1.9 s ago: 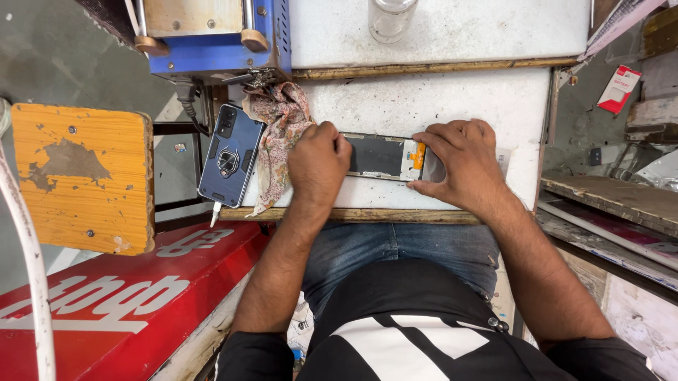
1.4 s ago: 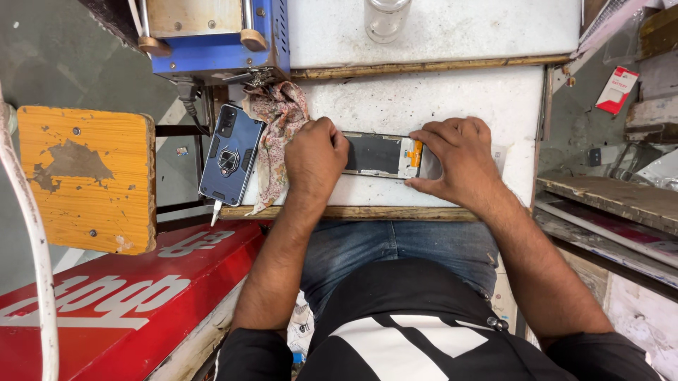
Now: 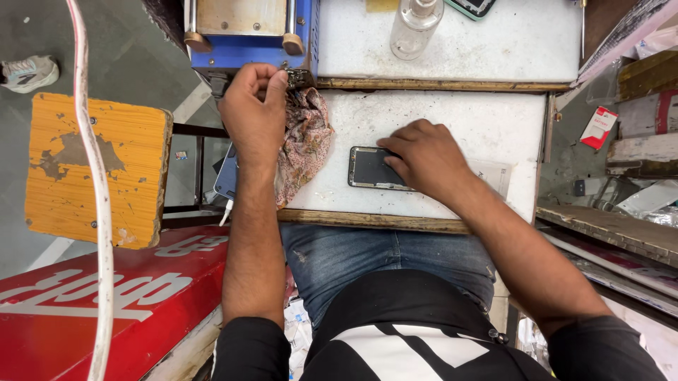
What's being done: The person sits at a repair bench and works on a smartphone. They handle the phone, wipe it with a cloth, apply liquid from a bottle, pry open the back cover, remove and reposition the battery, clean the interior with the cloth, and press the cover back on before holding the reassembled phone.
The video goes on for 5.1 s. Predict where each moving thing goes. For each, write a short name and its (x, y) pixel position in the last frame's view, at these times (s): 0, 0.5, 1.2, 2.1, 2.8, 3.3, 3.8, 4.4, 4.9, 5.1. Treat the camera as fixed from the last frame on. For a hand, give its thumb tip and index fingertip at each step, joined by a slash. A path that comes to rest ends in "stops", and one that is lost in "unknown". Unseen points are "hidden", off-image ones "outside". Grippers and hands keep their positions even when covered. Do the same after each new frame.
opened smartphone with attached display panel: (386, 170) (386, 170) (386, 170) (386, 170) (396, 167) (393, 169) (395, 169) (408, 171) (403, 171) (395, 170)
pink floral cloth: (304, 140) (304, 140) (304, 140) (353, 128) (375, 129) (364, 127) (385, 129) (411, 134) (376, 135) (377, 138)
left hand: (281, 77)/(281, 79) (348, 182)/(345, 177) (266, 57)/(259, 64) (362, 146)/(362, 138) (379, 146)/(385, 135) (357, 143)/(356, 127) (380, 149)/(376, 136) (395, 152)/(395, 146) (391, 164)/(384, 155) (368, 152)/(366, 139)
right hand: (386, 164)/(383, 143) (354, 184)/(360, 176) (367, 258)/(360, 237) (425, 199)/(439, 144) (427, 197)/(437, 149) (426, 196)/(437, 148) (426, 196)/(436, 148) (421, 198)/(432, 150) (418, 201)/(430, 152) (418, 203)/(430, 156)

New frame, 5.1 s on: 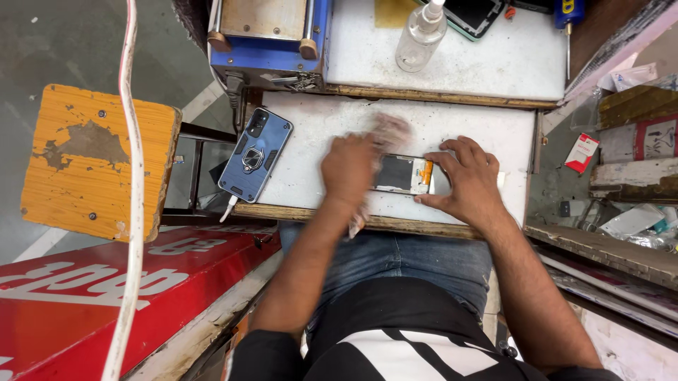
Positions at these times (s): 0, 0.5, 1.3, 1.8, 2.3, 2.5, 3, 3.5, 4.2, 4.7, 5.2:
opened smartphone with attached display panel: (395, 174) (392, 175) (392, 173) (391, 174) (393, 172) (393, 172) (393, 172) (393, 172) (385, 173) (423, 130) (444, 133)
pink floral cloth: (381, 140) (347, 152) (327, 187) (338, 228) (311, 130) (326, 115) (319, 126) stops
left hand: (372, 153)/(371, 141) (357, 173)/(356, 162) (333, 173)/(328, 164) (337, 220)/(333, 208) (319, 140)/(322, 128) (334, 126)/(343, 110) (335, 158)/(328, 136) (310, 94)/(299, 84) (310, 85)/(303, 85) (384, 196)/(382, 194) (372, 191)/(371, 187)
right hand: (418, 204)/(429, 159) (419, 208)/(431, 162) (419, 203)/(431, 157) (418, 204)/(433, 156) (413, 245)/(416, 225) (462, 199)/(463, 182) (455, 219)/(452, 205) (408, 256)/(392, 242) (376, 185)/(367, 148) (441, 115)/(436, 103) (478, 133)/(479, 113)

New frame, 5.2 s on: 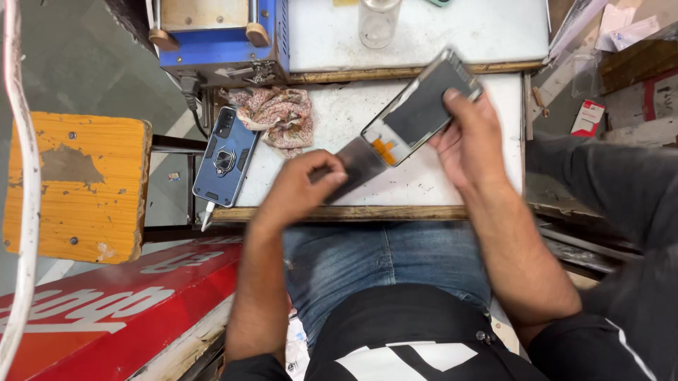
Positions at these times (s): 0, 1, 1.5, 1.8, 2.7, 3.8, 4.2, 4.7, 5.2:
opened smartphone with attached display panel: (420, 108) (405, 143) (401, 146) (401, 144) (398, 149) stops
left hand: (343, 178)/(342, 174) (426, 113)/(425, 106) (418, 122)/(423, 113) (417, 124)/(421, 114) (408, 119)/(406, 114) (415, 123)/(412, 119) (414, 121)/(412, 117) (414, 123)/(410, 121) (420, 126)/(416, 124)
right hand: (447, 98)/(446, 76) (415, 154)/(414, 125) (416, 153)/(415, 126) (415, 156)/(414, 127) (437, 129)/(421, 111) (432, 127)/(419, 124) (429, 126)/(421, 116) (426, 118)/(419, 128) (481, 105)/(476, 112)

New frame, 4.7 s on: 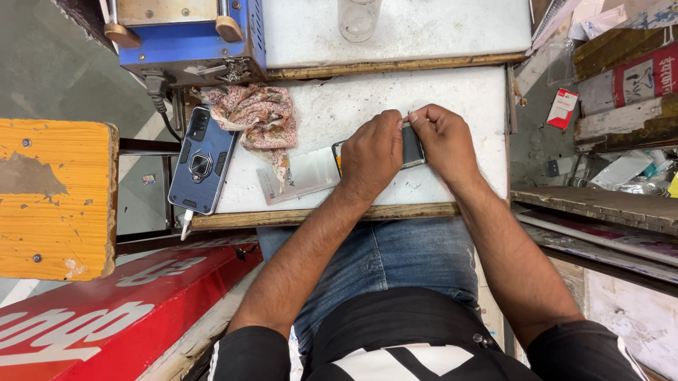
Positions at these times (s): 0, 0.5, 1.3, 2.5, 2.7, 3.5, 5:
left hand: (400, 121)/(397, 119) (407, 124)/(402, 122) (408, 123)/(404, 124) (410, 128)/(408, 123) (410, 128)/(407, 123) (417, 136)/(415, 130) (423, 142)/(426, 135)
right hand: (413, 115)/(406, 126) (467, 101)/(463, 107) (461, 105)/(459, 107) (422, 130)/(424, 121) (422, 130)/(424, 122) (422, 131)/(426, 121) (424, 125)/(426, 119)

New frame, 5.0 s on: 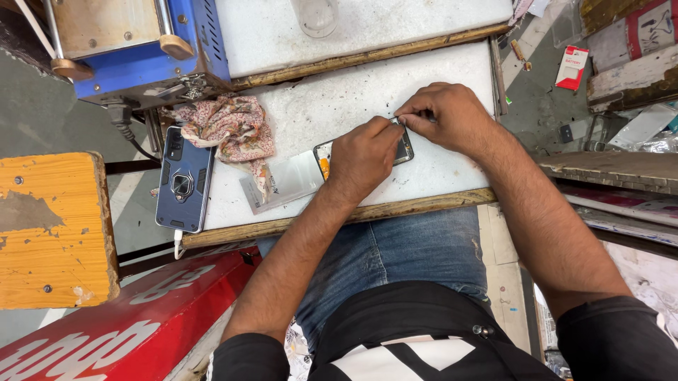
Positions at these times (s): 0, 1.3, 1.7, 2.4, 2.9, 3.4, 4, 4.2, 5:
left hand: (398, 139)/(401, 132) (401, 158)/(405, 155) (399, 153)/(400, 147) (389, 138)/(389, 128) (387, 136)/(387, 128) (392, 139)/(392, 130) (393, 145)/(392, 138) (388, 139)/(387, 132) (360, 130)/(360, 126)
right hand: (399, 120)/(401, 113) (398, 121)/(400, 115) (406, 126)/(395, 113) (413, 140)/(383, 120) (412, 161)/(396, 116) (413, 161)/(418, 157) (437, 139)/(439, 146) (425, 161)/(418, 151) (434, 161)/(440, 139)

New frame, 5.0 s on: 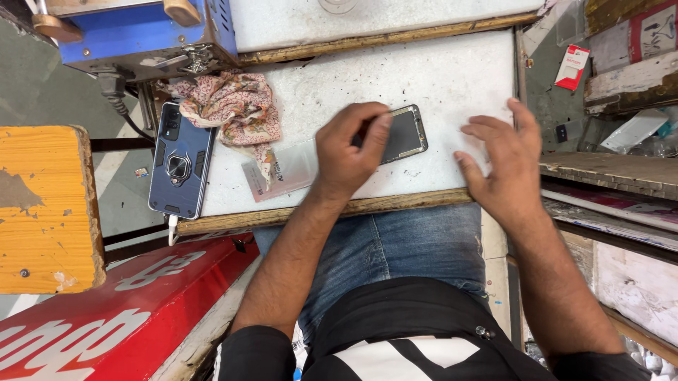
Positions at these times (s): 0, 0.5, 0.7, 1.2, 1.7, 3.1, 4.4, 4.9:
opened smartphone with attached display panel: (379, 139) (372, 143) (371, 149) (417, 185) (438, 203) (353, 157) (342, 147) (353, 142)
left hand: (385, 117)/(384, 113) (246, 195)/(242, 189) (255, 194)/(247, 190) (292, 209)/(291, 205) (333, 215)/(339, 209) (313, 178)/(317, 174) (359, 167)/(359, 159) (393, 136)/(395, 127)
right hand: (456, 155)/(465, 132) (405, 166)/(392, 106) (403, 173)/(390, 127) (455, 176)/(446, 142) (490, 207)/(483, 180) (401, 159)/(393, 127) (393, 178)/(403, 114) (390, 176)/(400, 120)

